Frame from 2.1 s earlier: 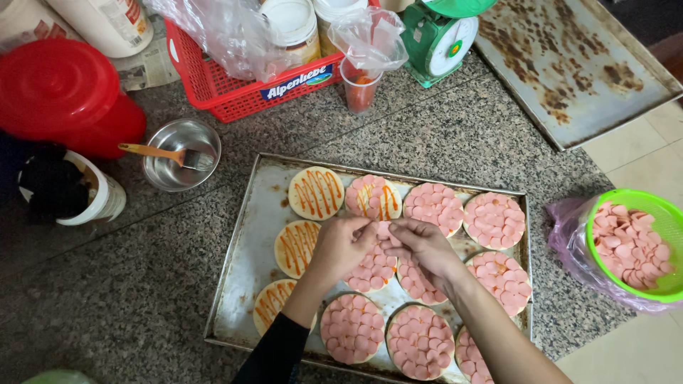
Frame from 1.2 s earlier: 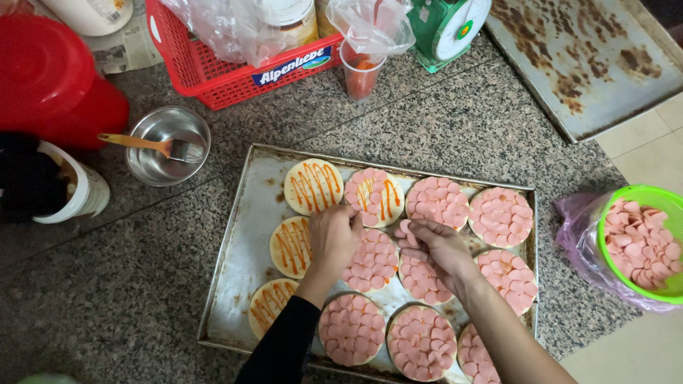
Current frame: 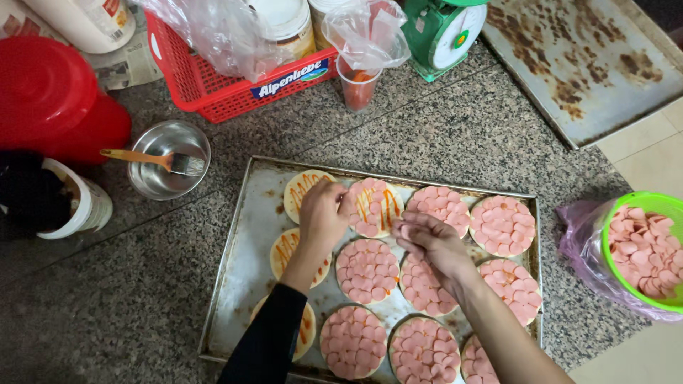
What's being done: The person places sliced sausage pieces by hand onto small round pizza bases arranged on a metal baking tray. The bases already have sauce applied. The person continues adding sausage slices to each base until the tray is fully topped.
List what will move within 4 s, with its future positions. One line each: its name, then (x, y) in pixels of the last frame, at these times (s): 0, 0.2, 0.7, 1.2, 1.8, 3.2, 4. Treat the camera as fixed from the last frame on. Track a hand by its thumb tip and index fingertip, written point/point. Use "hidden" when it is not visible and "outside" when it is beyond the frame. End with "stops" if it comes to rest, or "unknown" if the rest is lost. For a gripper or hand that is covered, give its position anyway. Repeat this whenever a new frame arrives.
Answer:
handful of pink sausage slices: (404, 230) (411, 228) (416, 220) (395, 219) hidden hidden hidden
left hand: (352, 192)/(344, 194) (367, 195)/(365, 193) (364, 192)/(358, 191) (394, 215)/(384, 209) (368, 206)/(366, 205) (549, 247)/(540, 239) (643, 281)/(627, 270)
right hand: (410, 230)/(404, 217) (418, 227)/(412, 216) (425, 218)/(416, 217) (412, 212)/(394, 214) (422, 219)/(404, 221) outside (648, 273)/(649, 242)

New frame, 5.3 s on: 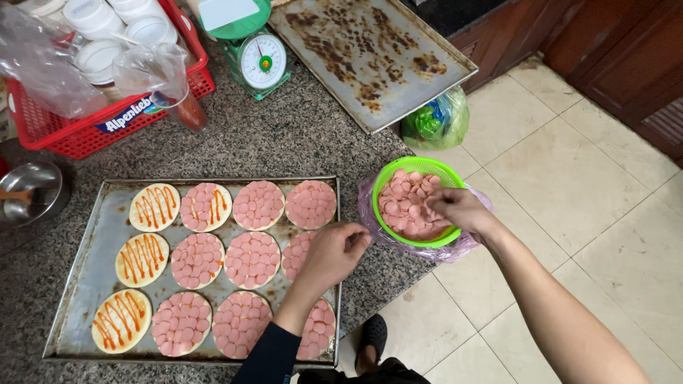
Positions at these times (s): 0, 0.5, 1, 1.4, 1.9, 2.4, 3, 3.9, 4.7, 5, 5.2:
handful of pink sausage slices: (432, 208) (404, 208) (296, 226) (229, 233) (224, 234) (222, 230) (201, 227) (217, 217) (206, 221) (202, 224) (211, 220)
left hand: (369, 239)/(365, 234) (366, 227)/(360, 218) (272, 237)/(273, 231) (194, 224)/(192, 222) (174, 218)/(175, 219) (173, 216)/(169, 216) (168, 223)/(167, 224) (175, 201)/(170, 204) (175, 215)/(176, 215) (177, 214)/(178, 213) (157, 208)/(157, 209)
right hand: (429, 202)/(425, 206) (420, 189)/(400, 195) (305, 213)/(296, 213) (238, 228)/(233, 220) (230, 225)/(230, 221) (230, 222)/(229, 219) (209, 221)/(211, 214) (224, 207)/(221, 210) (213, 213)/(208, 216) (210, 215)/(205, 217) (219, 211)/(211, 214)

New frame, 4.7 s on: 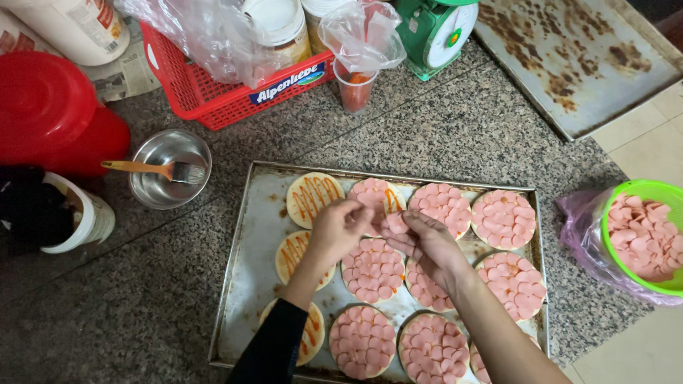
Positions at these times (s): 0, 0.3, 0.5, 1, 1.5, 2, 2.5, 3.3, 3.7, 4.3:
handful of pink sausage slices: (396, 223) (395, 227) (407, 224) (409, 230) (416, 235) (416, 229) (440, 229) (443, 225) (434, 224) (429, 229)
left hand: (370, 214)/(365, 212) (381, 216)/(376, 213) (342, 201)/(338, 201) (354, 202)/(350, 203) (411, 225)/(408, 222) (413, 223)/(409, 221) (383, 190)/(381, 189) (396, 190)/(386, 184) (401, 191)/(390, 191) (388, 202)/(384, 202)
right hand: (409, 216)/(397, 217) (407, 218)/(396, 218) (418, 216)/(404, 217) (413, 226)/(406, 215) (416, 227)/(407, 227) (424, 224)/(412, 221) (447, 222)/(436, 222) (454, 217)/(442, 217) (448, 217)/(433, 216) (437, 230)/(427, 218)

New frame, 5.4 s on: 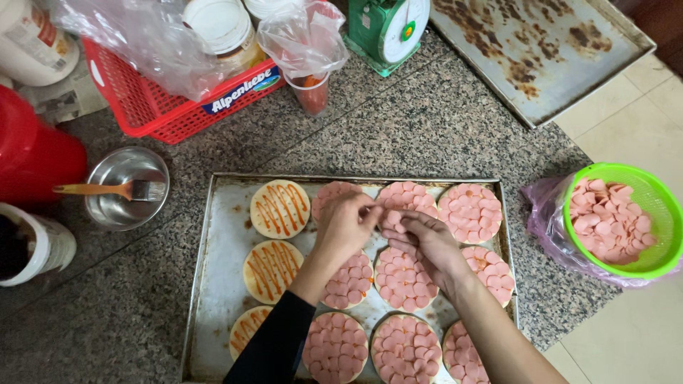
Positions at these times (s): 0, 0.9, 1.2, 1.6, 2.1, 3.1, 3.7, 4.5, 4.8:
left hand: (379, 210)/(373, 209) (363, 206)/(359, 206) (362, 208)/(357, 205) (369, 218)/(363, 218) (343, 213)/(340, 212) (356, 218)/(346, 214) (431, 216)/(422, 217) (559, 245)/(546, 238) (564, 245)/(547, 240)
right hand: (407, 219)/(397, 215) (412, 225)/(402, 220) (410, 225)/(401, 223) (397, 227)/(383, 222) (393, 229)/(384, 227) (401, 229)/(390, 230) (627, 240)/(611, 232) (597, 219)/(592, 208) (587, 215)/(582, 207)

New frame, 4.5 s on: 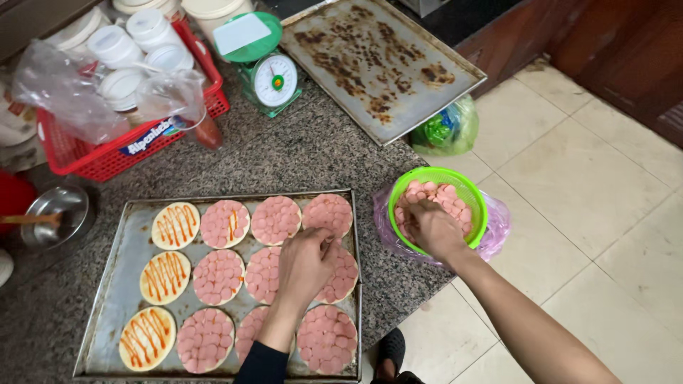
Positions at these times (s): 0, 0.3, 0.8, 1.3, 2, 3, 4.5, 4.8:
handful of pink sausage slices: hidden (408, 218) (405, 218) (294, 251) (269, 260) (251, 251) (250, 242) (242, 239)
left hand: (337, 241)/(332, 237) (343, 241)/(336, 239) (355, 236)/(350, 229) (282, 249)/(278, 245) (216, 255)/(218, 254) (203, 239)/(201, 237) (212, 218)/(208, 217) (214, 232)/(216, 229)
right hand: (410, 223)/(408, 215) (411, 222)/(408, 215) (407, 216)/(397, 206) (303, 251)/(298, 238) (272, 257)/(269, 253) (258, 250)/(255, 247) (257, 237)/(254, 239) (252, 232)/(247, 234)

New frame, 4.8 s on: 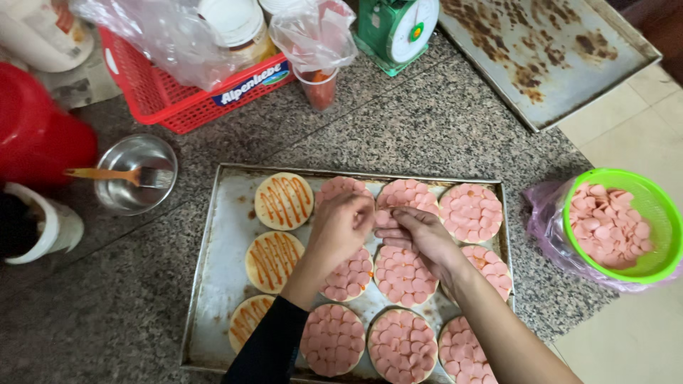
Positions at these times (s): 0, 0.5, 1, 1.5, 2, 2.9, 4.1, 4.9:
handful of pink sausage slices: (384, 219) (392, 224) (398, 224) hidden hidden hidden hidden hidden
handful of pink sausage slices: hidden hidden hidden hidden hidden (614, 228) (422, 238) hidden
left hand: (373, 212)/(371, 207) (338, 198)/(338, 193) (353, 204)/(348, 204) (358, 196)/(349, 202) (491, 217)/(479, 217) (587, 254)/(575, 246) (337, 222)/(332, 222) (348, 209)/(342, 207)
right hand: (401, 213)/(387, 212) (403, 218)/(390, 217) (409, 219)/(392, 216) (457, 227)/(442, 227) (655, 246)/(647, 237) (617, 248)/(609, 233) (422, 239)/(410, 234) (430, 238)/(418, 244)

